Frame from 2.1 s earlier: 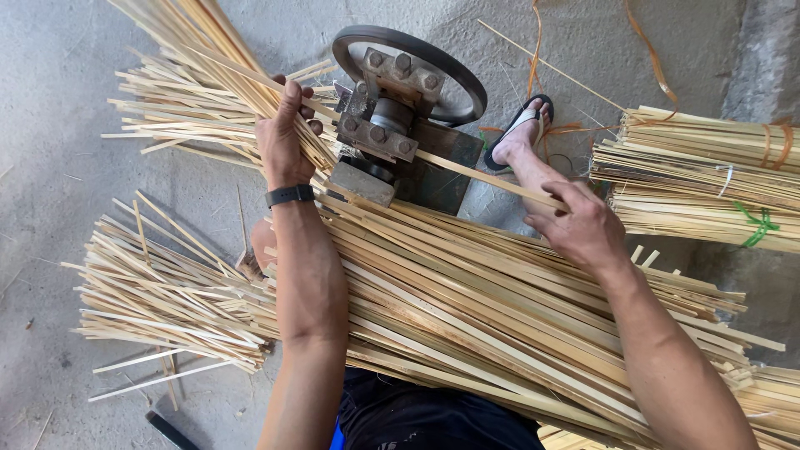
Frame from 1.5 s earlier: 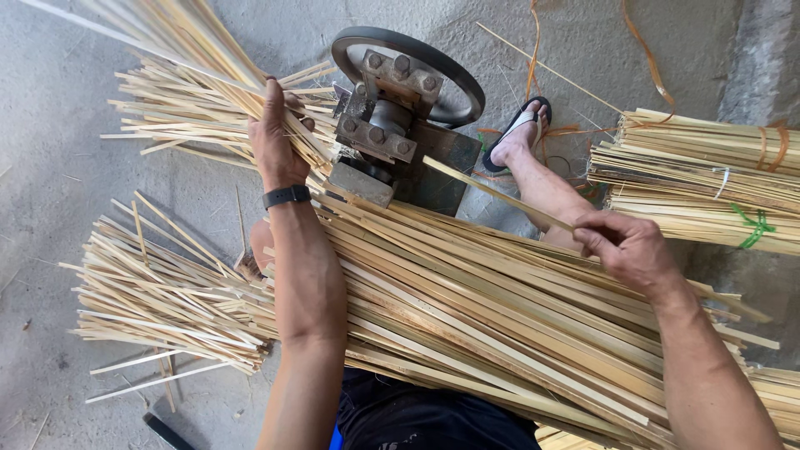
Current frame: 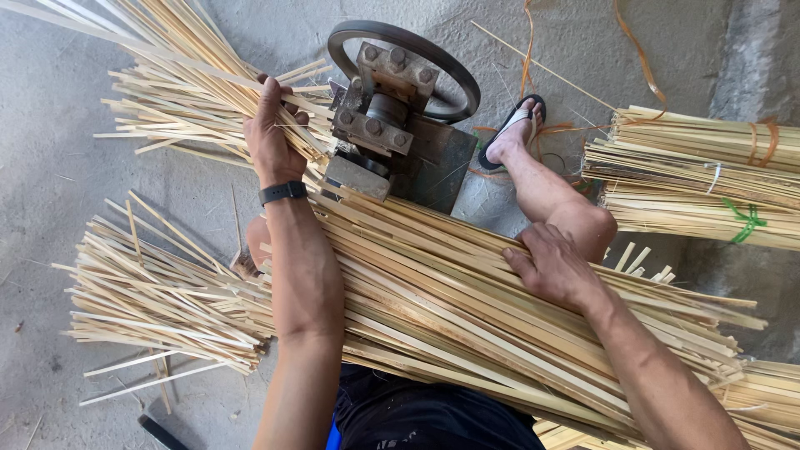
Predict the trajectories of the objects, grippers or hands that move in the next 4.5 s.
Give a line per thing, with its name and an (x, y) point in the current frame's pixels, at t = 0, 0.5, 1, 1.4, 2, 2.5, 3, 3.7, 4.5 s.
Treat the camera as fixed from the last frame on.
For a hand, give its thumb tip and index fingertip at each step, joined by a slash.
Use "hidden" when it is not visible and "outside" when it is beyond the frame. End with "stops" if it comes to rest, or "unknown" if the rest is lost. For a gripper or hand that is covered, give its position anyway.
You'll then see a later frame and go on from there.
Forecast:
bunch of split bamboo strips: (212, 65) (202, 65) (204, 69) (227, 71) (226, 70) (201, 76) (230, 72) (198, 70) (220, 71)
single bamboo strip: hidden (599, 260) (602, 223) (494, 181) (170, 59) hidden hidden hidden hidden
single bamboo strip: hidden hidden hidden hidden (545, 230) (593, 213) (427, 158) hidden hidden
single bamboo strip: hidden hidden hidden hidden hidden hidden hidden (578, 217) (207, 62)
left hand: (269, 84)/(266, 75) (258, 83)/(268, 83) (266, 89)/(265, 82) (290, 90)/(273, 78) (284, 86)/(279, 81) (256, 88)/(266, 94) (289, 87)/(281, 82) (257, 88)/(266, 91) (286, 89)/(275, 87)
right hand: (509, 253)/(521, 245) (545, 250)/(546, 238) (585, 217)/(588, 213) (526, 199)/(530, 192) (558, 231)/(559, 228) (630, 225)/(636, 234) (546, 238)/(553, 227) (557, 213)/(554, 204) (542, 239)/(537, 231)

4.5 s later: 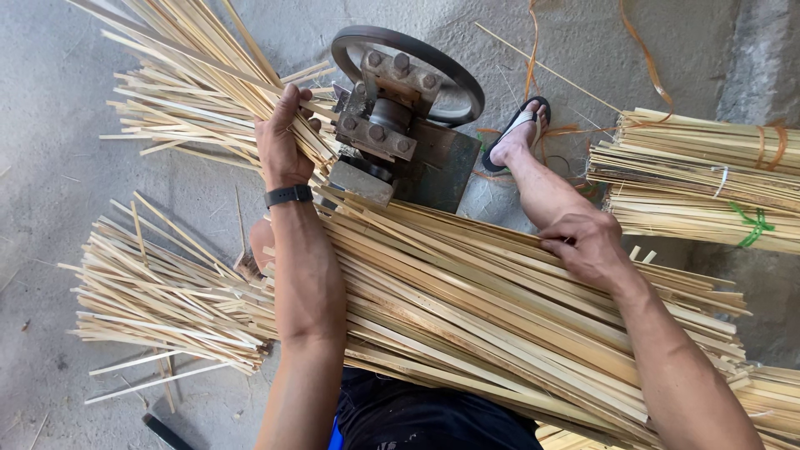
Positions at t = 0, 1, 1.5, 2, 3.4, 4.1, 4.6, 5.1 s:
bunch of split bamboo strips: (225, 69) (232, 67) (237, 69) (205, 72) (239, 67) (217, 70) (244, 74) (239, 85)
orange-brown bamboo strip: hidden (523, 199) (214, 66) hidden hidden hidden hidden hidden
orange-brown bamboo strip: hidden hidden hidden hidden hidden (597, 227) (317, 111) hidden
left hand: (291, 88)/(281, 86) (303, 91)/(293, 88) (297, 90)/(285, 91) (259, 88)/(273, 96) (297, 89)/(292, 89) (271, 87)/(280, 94) (301, 93)/(298, 94) (269, 88)/(270, 92)
right hand: (546, 244)/(541, 235) (574, 226)/(577, 216) (546, 261)/(544, 257) (623, 254)/(624, 244) (541, 252)/(538, 246) (568, 223)/(568, 223) (513, 215)/(524, 207) (497, 235)/(497, 229)

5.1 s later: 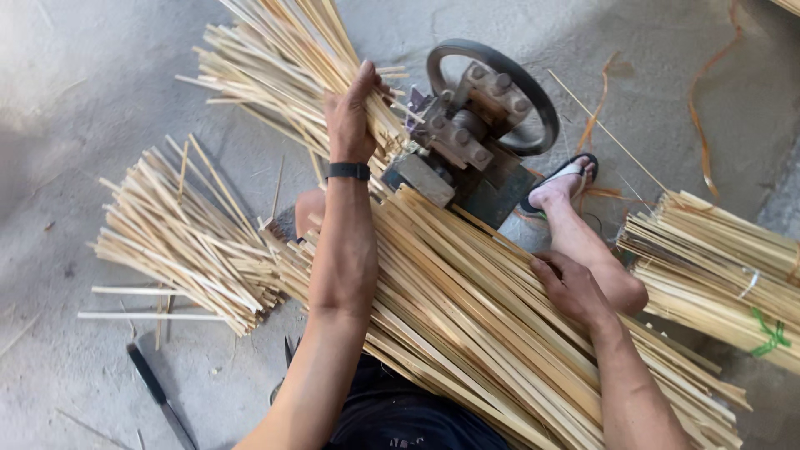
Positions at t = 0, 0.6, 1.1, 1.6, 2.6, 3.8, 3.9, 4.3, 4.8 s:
bunch of split bamboo strips: (319, 56) (122, 170) (179, 228) (179, 228) (179, 228) (179, 228) hidden hidden hidden
bunch of split bamboo strips: hidden hidden hidden hidden hidden (331, 57) (329, 53) (363, 48) (353, 56)
single bamboo strip: hidden hidden hidden hidden hidden (637, 277) (617, 266) (489, 168) (314, 34)
left hand: (369, 65)/(367, 69) (188, 217)/(179, 224) (221, 272)/(252, 293) (258, 266)/(267, 267) (482, 213)/(488, 199) (350, 71)/(362, 64) (352, 71)/(363, 70) (391, 79)/(396, 89) (368, 73)/(380, 74)
right hand: (535, 262)/(534, 257) (543, 262)/(545, 255) (546, 262)/(548, 255) (541, 255)/(548, 238) (634, 274)/(634, 270) (598, 260)/(601, 249) (575, 250)/(579, 235) (563, 261)/(575, 245) (574, 273)/(576, 269)

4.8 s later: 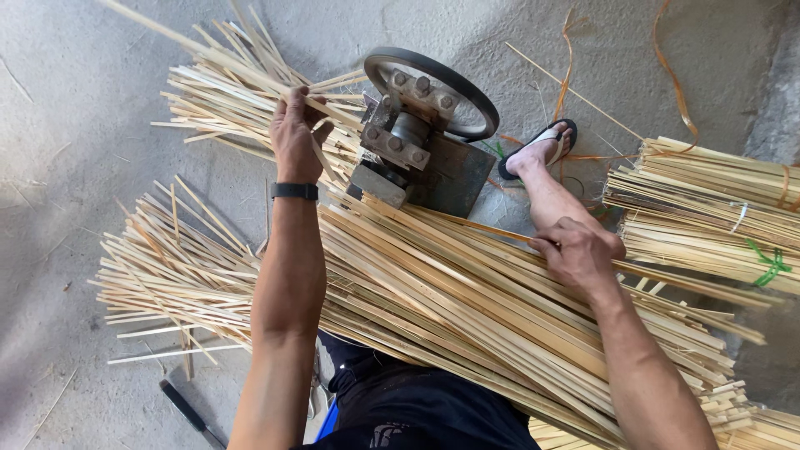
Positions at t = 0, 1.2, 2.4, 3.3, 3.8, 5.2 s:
bunch of split bamboo strips: (275, 77) (286, 74) (258, 70) (281, 65) (260, 68) (259, 69)
orange-brown bamboo strip: (562, 247) (528, 211) (252, 48) hidden hidden hidden
orange-brown bamboo strip: hidden hidden (569, 228) (209, 50) hidden hidden
orange-brown bamboo strip: hidden hidden hidden (567, 242) (544, 223) hidden
left hand: (293, 90)/(307, 88) (327, 102)/(329, 108) (285, 94)/(298, 99) (305, 90)/(319, 93) (290, 91)/(302, 97) (283, 96)/(300, 95)
right hand: (534, 244)/(537, 239) (527, 226)/(532, 205) (547, 215)/(546, 213) (558, 243)/(556, 234) (545, 227)/(542, 214) (558, 253)/(554, 250)

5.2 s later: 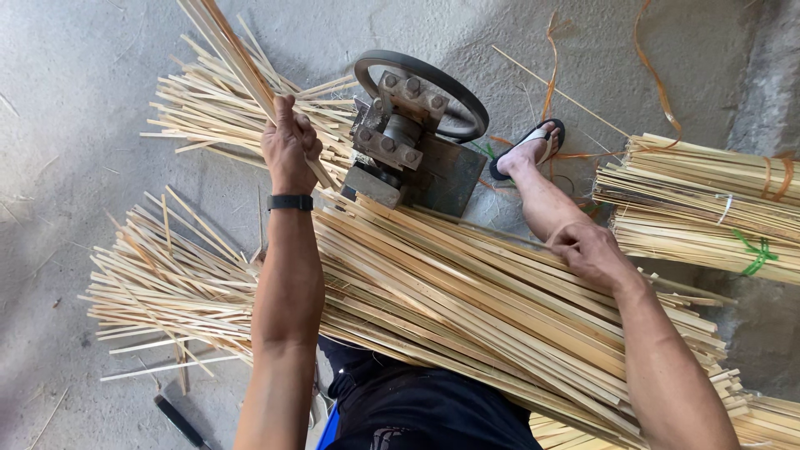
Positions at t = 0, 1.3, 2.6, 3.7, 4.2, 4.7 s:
bunch of split bamboo strips: (252, 77) (276, 75) (276, 74) (270, 83) (240, 108) (239, 90)
metal splitting machine with flywheel: (402, 131) (402, 131) (402, 131) (402, 131) (395, 99) (390, 107)
single bamboo strip: hidden hidden (481, 191) (179, 77) hidden hidden
left hand: (277, 103)/(293, 102) (317, 98)/(326, 109) (318, 102)/(317, 111) (299, 103)/(317, 117) (277, 118)/(286, 122) (277, 110)/(288, 108)
right hand: (554, 250)/(550, 247) (532, 253)/(543, 237) (538, 234)/(552, 225) (506, 289)/(534, 266) (510, 263)/(528, 240) (533, 244)/(535, 236)

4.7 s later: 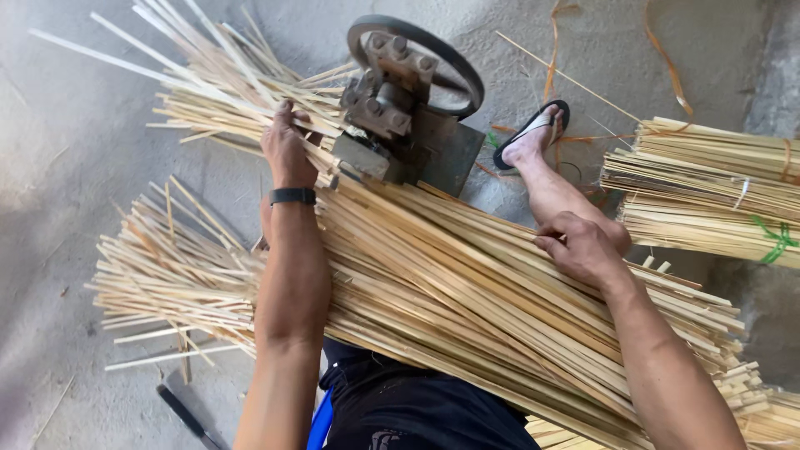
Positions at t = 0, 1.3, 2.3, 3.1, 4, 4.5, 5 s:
bunch of split bamboo strips: (244, 81) (279, 66) (261, 71) (282, 67) (278, 70) (281, 70) (261, 69)
single bamboo strip: hidden hidden (603, 236) (265, 61) hidden hidden hidden
single bamboo strip: hidden hidden hidden hidden (489, 179) (260, 63) hidden
single bamboo strip: hidden hidden hidden hidden hidden (601, 265) (577, 223)
left hand: (282, 103)/(293, 101) (306, 71)/(316, 84) (282, 76)/(297, 83) (310, 74)/(319, 85) (309, 78)/(315, 86) (306, 76)/(316, 88) (290, 77)/(297, 92)
right hand: (539, 242)/(542, 234) (544, 253)/(547, 244) (604, 243)/(606, 230) (550, 266)/(547, 255) (544, 217)/(559, 203) (560, 252)/(562, 248) (559, 219)/(560, 214)

